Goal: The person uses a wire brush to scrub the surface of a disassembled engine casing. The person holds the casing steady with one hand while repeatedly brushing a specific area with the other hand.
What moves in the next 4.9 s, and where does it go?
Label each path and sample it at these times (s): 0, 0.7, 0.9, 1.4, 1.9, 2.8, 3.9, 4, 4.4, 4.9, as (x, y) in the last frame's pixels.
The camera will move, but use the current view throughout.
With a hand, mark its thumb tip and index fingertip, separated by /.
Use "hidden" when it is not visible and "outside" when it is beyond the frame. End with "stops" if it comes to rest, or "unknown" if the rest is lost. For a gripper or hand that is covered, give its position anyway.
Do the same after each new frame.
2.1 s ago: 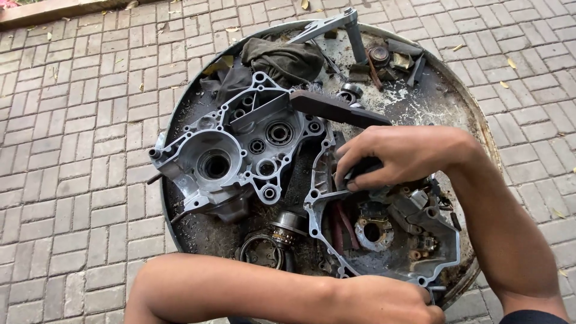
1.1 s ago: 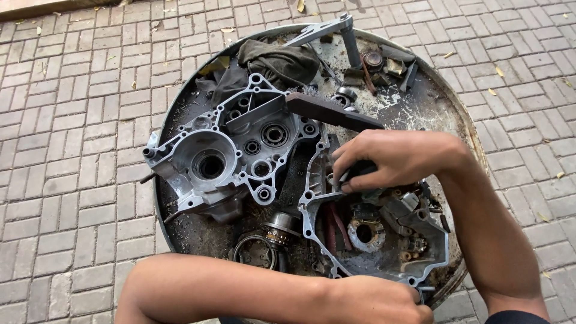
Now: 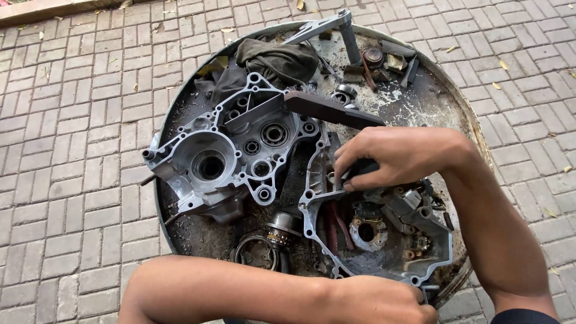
right hand: (351, 193)/(336, 182) (351, 194)/(336, 189) (340, 198)/(328, 190) (348, 193)/(334, 180) (342, 197)/(328, 181) (350, 193)/(331, 177) (351, 193)/(331, 173) (344, 197)/(326, 184) (343, 193)/(328, 179) (356, 187)/(340, 175)

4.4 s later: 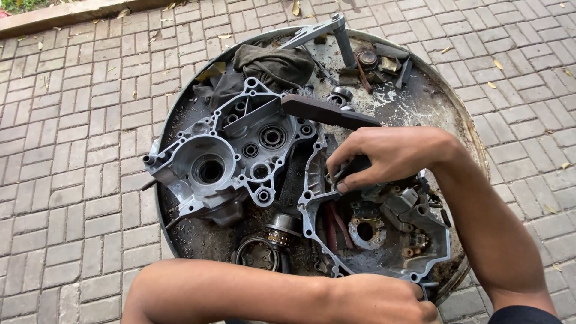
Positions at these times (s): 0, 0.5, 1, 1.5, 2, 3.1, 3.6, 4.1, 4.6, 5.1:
right hand: (341, 193)/(326, 180) (353, 187)/(338, 176) (343, 195)/(325, 177) (350, 191)/(332, 172) (348, 190)/(332, 177) (349, 189)/(334, 173) (340, 197)/(326, 165) (353, 189)/(336, 170) (344, 196)/(323, 176) (343, 194)/(323, 174)

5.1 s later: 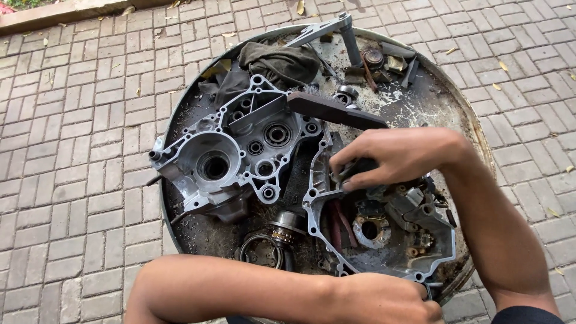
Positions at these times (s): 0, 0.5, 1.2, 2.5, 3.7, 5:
dark folded sandpaper piece: (359, 167) (364, 163) (365, 159) (361, 168) (363, 162) (347, 168)
left hand: outside/(403, 319) outside/(421, 323) outside/(404, 319) outside/(401, 320) outside/(419, 321) outside/(398, 319)

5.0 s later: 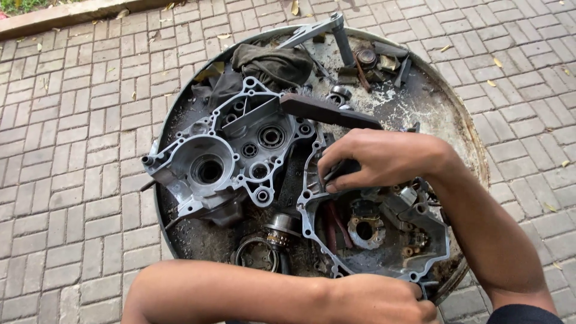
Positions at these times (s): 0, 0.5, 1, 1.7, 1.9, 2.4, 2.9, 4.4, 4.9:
dark folded sandpaper piece: (342, 169) (359, 162) (352, 167) (368, 159) (344, 169) (369, 157) (365, 160) (368, 165) (359, 167)
left hand: outside/(394, 319) outside/(398, 323) outside/(396, 319) outside/(395, 317) outside/(399, 321) outside/(395, 319) outside/(396, 320) outside outside
right hand: (332, 195)/(319, 185) (350, 189)/(335, 180) (343, 194)/(327, 179) (361, 187)/(344, 176) (334, 197)/(319, 186) (361, 185)/(351, 182) (357, 186)/(345, 178) (356, 188)/(342, 182) (349, 191)/(328, 164)

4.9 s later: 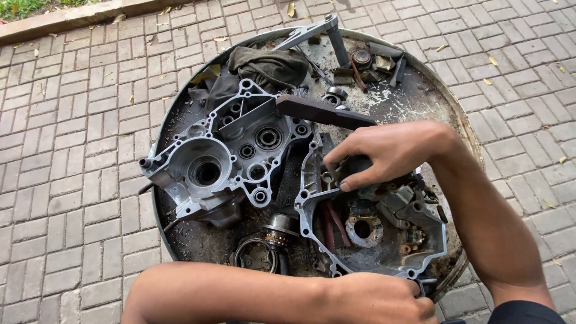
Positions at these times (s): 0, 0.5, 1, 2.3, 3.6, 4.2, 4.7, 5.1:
dark folded sandpaper piece: (354, 166) (361, 162) (359, 163) (353, 166) (364, 160) (346, 166) (362, 159) (363, 159)
right hand: (344, 190)/(323, 164) (349, 185)/(330, 161) (348, 182)/(330, 160) (342, 189)/(324, 166) (353, 185)/(336, 169) (338, 189)/(321, 168) (353, 183)/(335, 171) (355, 183)/(335, 171)

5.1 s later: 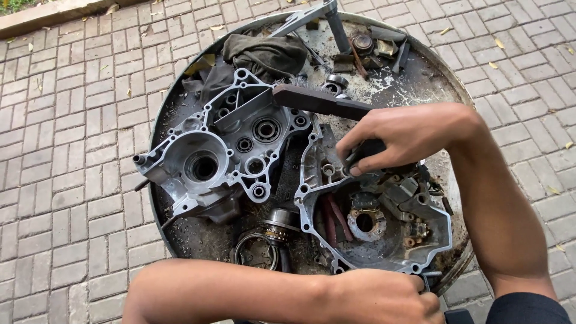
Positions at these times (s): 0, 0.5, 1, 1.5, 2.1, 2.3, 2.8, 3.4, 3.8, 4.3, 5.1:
dark folded sandpaper piece: (364, 151) (377, 133) (373, 171) (364, 157) (351, 161) (351, 161) (347, 163) (352, 160) (354, 158) (361, 154) (360, 156)
left hand: outside/(418, 321) outside/(399, 316) (421, 321)/(416, 314) (421, 321)/(408, 316) outside/(416, 316) outside/(414, 317) outside/(415, 319) outside/(415, 318) outside/(415, 321) outside/(413, 318) (423, 323)/(402, 313)
right hand: (356, 177)/(336, 164) (363, 155)/(349, 151) (354, 176)/(348, 167) (353, 178)/(336, 162) (342, 183)/(335, 177) (345, 183)/(343, 179) (340, 183)/(329, 180) (345, 181)/(332, 168) (346, 180)/(335, 171) (352, 178)/(340, 171) (352, 179)/(335, 167)

